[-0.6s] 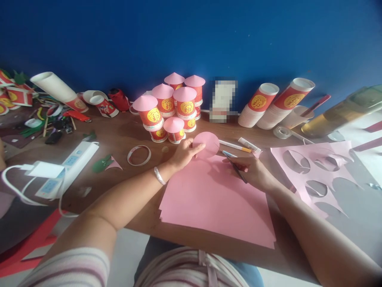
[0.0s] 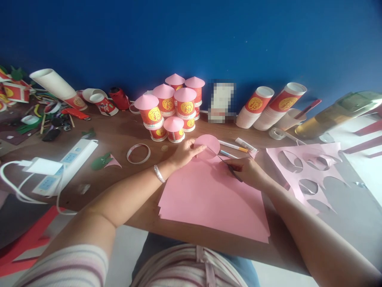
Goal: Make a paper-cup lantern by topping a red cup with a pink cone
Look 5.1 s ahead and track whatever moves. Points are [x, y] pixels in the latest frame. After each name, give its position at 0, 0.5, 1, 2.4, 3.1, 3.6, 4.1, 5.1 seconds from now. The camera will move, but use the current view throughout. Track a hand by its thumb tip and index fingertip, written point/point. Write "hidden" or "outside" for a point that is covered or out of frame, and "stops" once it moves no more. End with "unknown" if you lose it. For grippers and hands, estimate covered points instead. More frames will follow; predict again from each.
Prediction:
pink paper circle (cone): [207, 147] [207, 147] [206, 147] [206, 147] [206, 141] [209, 143] [205, 167] [208, 172]
black-handled scissors: [224, 162] [224, 162] [224, 162] [223, 162] [226, 163] [243, 178] [241, 179] [236, 180]
left hand: [209, 146]/[198, 152] [208, 145]/[200, 151] [207, 145]/[201, 150] [208, 146]/[202, 152] [203, 142]/[196, 148] [209, 147]/[202, 138] [202, 167]/[201, 158] [201, 183]/[214, 168]
right hand: [224, 169]/[220, 168] [223, 169]/[219, 166] [224, 168]/[220, 165] [225, 168]/[219, 167] [231, 166]/[228, 160] [248, 179]/[237, 170] unknown

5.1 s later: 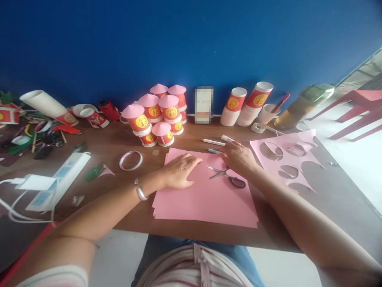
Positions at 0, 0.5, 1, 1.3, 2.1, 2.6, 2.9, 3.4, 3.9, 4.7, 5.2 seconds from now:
white glue stick: [229, 140] [228, 139] [229, 140] [230, 141] [207, 161] [215, 153] [213, 153] [203, 162] [201, 163] [209, 167] [205, 167]
small glue stick cap: hidden hidden hidden hidden [194, 162] [186, 152] [182, 148] [179, 136] stops
left hand: [192, 181]/[203, 166] [191, 155]/[185, 162] [189, 152]/[179, 162] [187, 152]/[189, 154] [200, 168]/[201, 159] [190, 155]/[189, 150] [189, 154]/[188, 143] [200, 167]/[201, 160] [198, 167]/[199, 162] [195, 178]/[189, 179] [194, 181]/[185, 180]
right hand: [224, 152]/[221, 153] [227, 146]/[225, 148] [232, 143]/[229, 142] [232, 143]/[232, 143] [205, 163]/[203, 161] [215, 154]/[213, 152] [213, 154]/[211, 153] [207, 162]/[207, 163] [206, 162]/[207, 162] [208, 162]/[211, 165] [201, 167]/[203, 169]

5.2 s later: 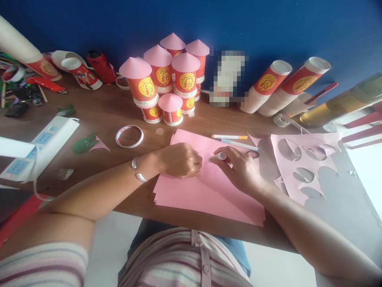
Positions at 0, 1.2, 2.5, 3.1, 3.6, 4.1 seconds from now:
white glue stick: [218, 157] [214, 152] [223, 146] [214, 149] [216, 149] [226, 137]
left hand: [201, 169]/[191, 167] [201, 167]/[192, 168] [211, 162]/[204, 149] [212, 153]/[208, 148] [215, 152]/[210, 149] [207, 134]/[205, 131]
right hand: [215, 156]/[215, 158] [210, 152]/[212, 155] [231, 144]/[224, 145] [224, 151]/[221, 145] [223, 151]/[220, 147] [234, 141]/[235, 141]

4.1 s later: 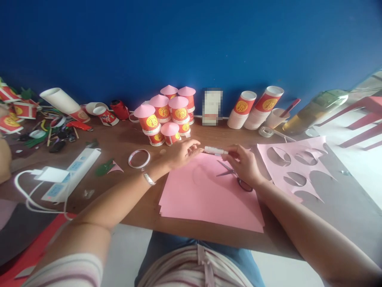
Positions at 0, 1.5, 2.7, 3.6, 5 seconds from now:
white glue stick: [215, 151] [213, 152] [225, 149] stops
small glue stick cap: [188, 136] [205, 151] hidden hidden hidden
left hand: [200, 151]/[199, 148] [203, 154]/[207, 145] [196, 171]/[199, 160] [197, 177]/[196, 167] [200, 178]/[199, 167]
right hand: [222, 154]/[224, 154] [220, 155]/[221, 154] [231, 151]/[229, 149] [211, 178]/[214, 170] [213, 179]/[216, 175]

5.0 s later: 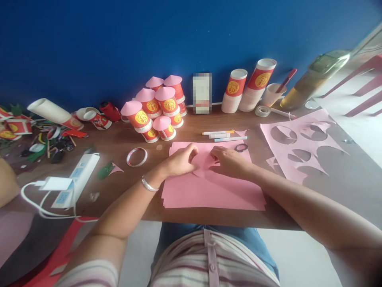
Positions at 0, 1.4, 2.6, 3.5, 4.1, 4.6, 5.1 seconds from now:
pink paper circle (cone): [203, 163] [199, 146] [203, 148] [204, 151] stops
left hand: [198, 167]/[196, 157] [194, 144]/[188, 148] [199, 143]/[195, 143] [202, 143]/[199, 148] [207, 144]/[199, 150] stops
right hand: [212, 167]/[214, 163] [208, 145]/[211, 149] [212, 144]/[218, 147] [209, 146]/[211, 136] [206, 152]/[208, 136] [207, 151]/[207, 137] [203, 154]/[204, 138]

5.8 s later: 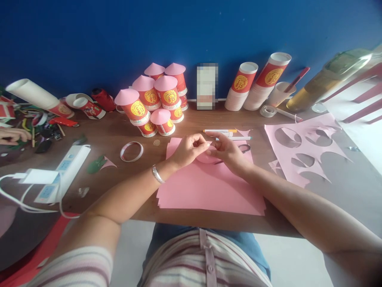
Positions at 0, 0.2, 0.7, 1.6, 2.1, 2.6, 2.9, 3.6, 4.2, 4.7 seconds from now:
pink paper circle (cone): [208, 155] [208, 153] [207, 150] [204, 152] [204, 149] [206, 151] [205, 150] [204, 148] [205, 145] [207, 144]
left hand: [211, 144]/[202, 150] [208, 135]/[205, 147] [206, 144]/[203, 147] [205, 145]/[201, 147] [204, 141]/[200, 145] [206, 142]/[200, 147] [205, 142]/[200, 146] [203, 139]/[197, 143] [199, 136]/[196, 140] [199, 134]/[197, 140]
right hand: [204, 151]/[205, 134] [206, 148]/[208, 132] [213, 140]/[212, 131] [211, 143]/[214, 148] [212, 143]/[210, 150] [206, 154]/[209, 156] [207, 153]/[208, 153] [212, 142]/[216, 148] [216, 139]/[218, 149] [215, 140]/[215, 149]

